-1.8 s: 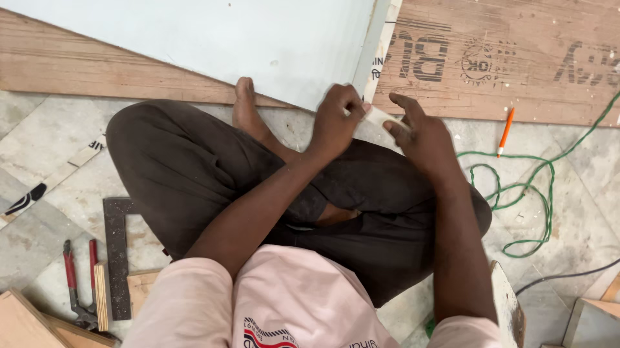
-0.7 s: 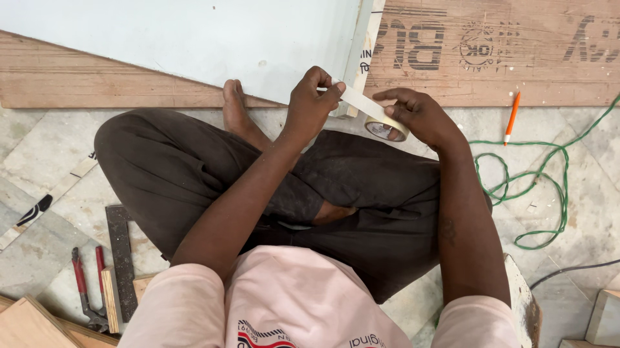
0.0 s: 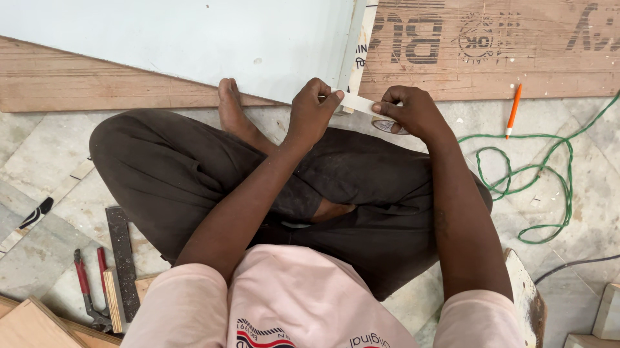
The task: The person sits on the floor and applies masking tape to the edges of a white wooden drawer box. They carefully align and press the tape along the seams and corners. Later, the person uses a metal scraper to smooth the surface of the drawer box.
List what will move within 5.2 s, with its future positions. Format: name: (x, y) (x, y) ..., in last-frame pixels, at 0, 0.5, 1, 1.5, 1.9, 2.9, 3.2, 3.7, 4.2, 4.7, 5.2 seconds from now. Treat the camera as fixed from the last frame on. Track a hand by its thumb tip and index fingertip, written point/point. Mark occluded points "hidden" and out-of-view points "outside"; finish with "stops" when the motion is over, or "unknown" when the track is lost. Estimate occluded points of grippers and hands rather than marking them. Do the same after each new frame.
roll of masking tape: (390, 122) (391, 124) (391, 123) (389, 122) (388, 123) (371, 121) (365, 120) (362, 121) (360, 121) (369, 121) (365, 125)
left hand: (340, 92)/(329, 98) (338, 93)/(326, 100) (338, 93)/(327, 101) (336, 90)/(326, 98) (333, 90)/(324, 98) (337, 94)/(330, 103) (336, 96)/(333, 107) (332, 98)/(326, 103) (323, 130)/(330, 95) (355, 113)/(335, 104) (351, 113)/(336, 105)
right hand: (372, 107)/(385, 114) (369, 107)/(383, 114) (369, 107)/(382, 113) (368, 105)/(382, 111) (366, 105)/(379, 112) (353, 102)/(361, 106) (351, 103)/(352, 101) (350, 104)/(349, 102) (348, 102)/(349, 104) (356, 104)/(353, 108) (353, 109)/(346, 107)

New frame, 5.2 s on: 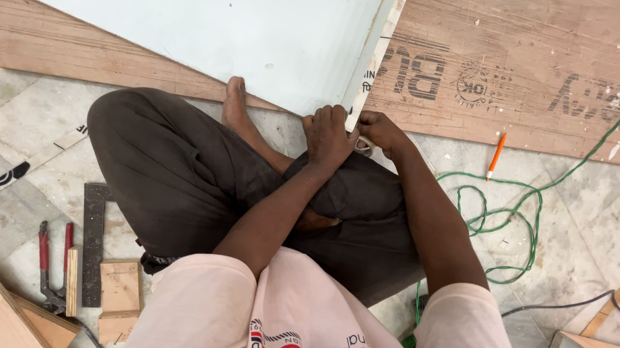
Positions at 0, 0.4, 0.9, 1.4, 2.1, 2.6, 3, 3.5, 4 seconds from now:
roll of masking tape: (364, 145) (365, 144) (367, 145) (375, 132) (395, 112) (395, 105) (389, 96) (390, 106) (385, 103)
left hand: (354, 131)/(343, 120) (353, 130)/(342, 119) (350, 128)/(340, 117) (343, 133)/(337, 111) (325, 107)/(319, 91) (339, 134)/(336, 110) (350, 96)/(351, 82) (373, 89)/(360, 93) (353, 81)/(343, 93)
right hand: (355, 127)/(349, 124) (356, 128)/(351, 126) (355, 126)/(356, 129) (375, 115)/(387, 110) (409, 102)/(412, 91) (400, 96)/(403, 81) (391, 98)/(390, 76) (376, 98)/(392, 67) (373, 98)/(376, 90)

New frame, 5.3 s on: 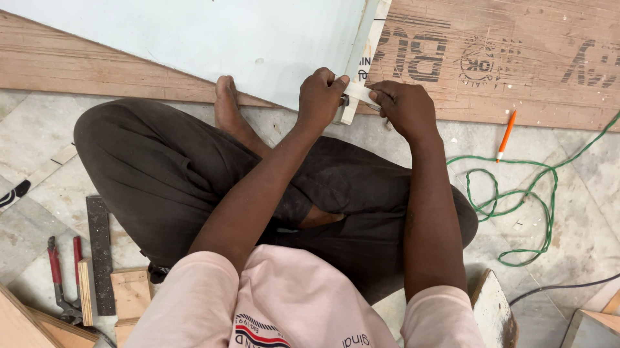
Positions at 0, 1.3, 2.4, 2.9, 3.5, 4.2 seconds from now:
roll of masking tape: (382, 103) (371, 107) (365, 115) (369, 120) (370, 128) (364, 134)
left hand: (346, 77)/(339, 90) (343, 81)/(336, 93) (330, 88)/(332, 85) (360, 110)/(344, 99) (356, 106)/(350, 89) (348, 102)/(348, 92)
right hand: (371, 94)/(371, 92) (365, 95)/(364, 94) (358, 100)/(356, 103) (361, 103)/(361, 102) (359, 105)/(354, 104) (352, 107)/(353, 112)

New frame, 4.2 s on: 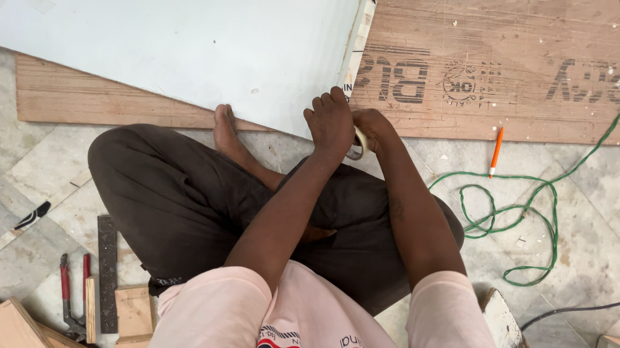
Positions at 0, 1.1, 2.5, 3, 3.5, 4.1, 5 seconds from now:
roll of masking tape: (358, 142) (347, 131) (387, 102) (379, 90) (386, 92) (380, 93) (375, 87)
left hand: (339, 112)/(337, 103) (332, 103)/(334, 117) (345, 93)/(327, 77) (363, 35)/(346, 28) (357, 83)/(342, 70) (373, 37)/(353, 36) (354, 79)/(346, 69)
right hand: (345, 118)/(347, 123) (355, 115)/(348, 112) (388, 91)/(403, 79) (380, 82)/(395, 70) (387, 84)/(402, 73) (383, 82)/(395, 72) (368, 82)/(387, 64)

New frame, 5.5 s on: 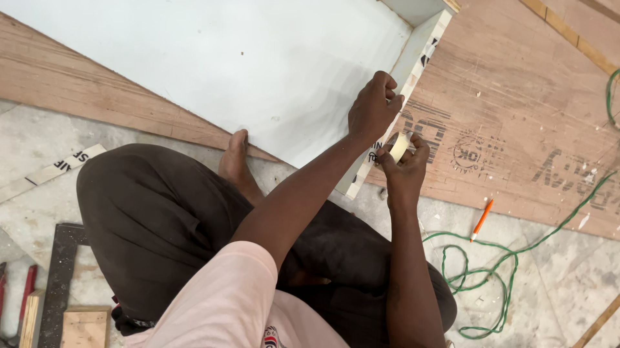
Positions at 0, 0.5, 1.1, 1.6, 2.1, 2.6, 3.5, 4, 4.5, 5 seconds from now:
roll of masking tape: (397, 148) (399, 151) (400, 144) (410, 140) (406, 147) (403, 157) (419, 156) (431, 176) (419, 181) (432, 155)
left hand: (402, 98)/(391, 87) (387, 132)/(387, 87) (388, 123)/(390, 90) (366, 143)/(379, 125) (380, 152)/(381, 122) (384, 144)/(376, 111) (384, 134)/(374, 103) (383, 155)/(365, 163) (418, 164)/(406, 158) (405, 118)/(393, 122)
right hand: (380, 151)/(410, 134) (380, 152)/(412, 136) (379, 148)/(414, 128) (394, 147)/(427, 128) (397, 156)/(422, 132) (404, 155)/(422, 139) (428, 152)/(437, 139) (428, 181)/(444, 161) (415, 185)/(424, 156) (424, 150)/(430, 139)

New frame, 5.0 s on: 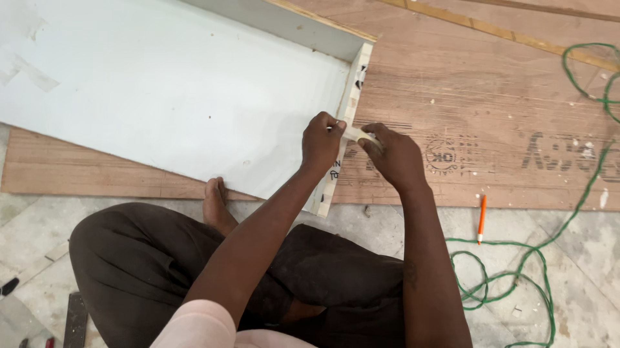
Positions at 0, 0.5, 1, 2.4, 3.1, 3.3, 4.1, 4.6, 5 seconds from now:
roll of masking tape: (371, 143) (369, 132) (363, 133) (363, 129) (361, 130) (358, 128) (355, 135) stops
left hand: (343, 122)/(335, 129) (331, 109)/(328, 118) (328, 108)/(327, 116) (332, 112)/(325, 117) (329, 110)/(323, 117) (329, 111)/(323, 117) (337, 118)/(331, 124) (334, 120)/(328, 120) (338, 114)/(330, 123)
right hand: (359, 140)/(366, 130) (363, 126)/(366, 121) (362, 122)/(364, 123) (361, 119)/(364, 119) (360, 119)/(363, 119) (357, 120)/(361, 119) (352, 122)/(351, 122) (352, 124)/(350, 123) (352, 126)/(350, 129)

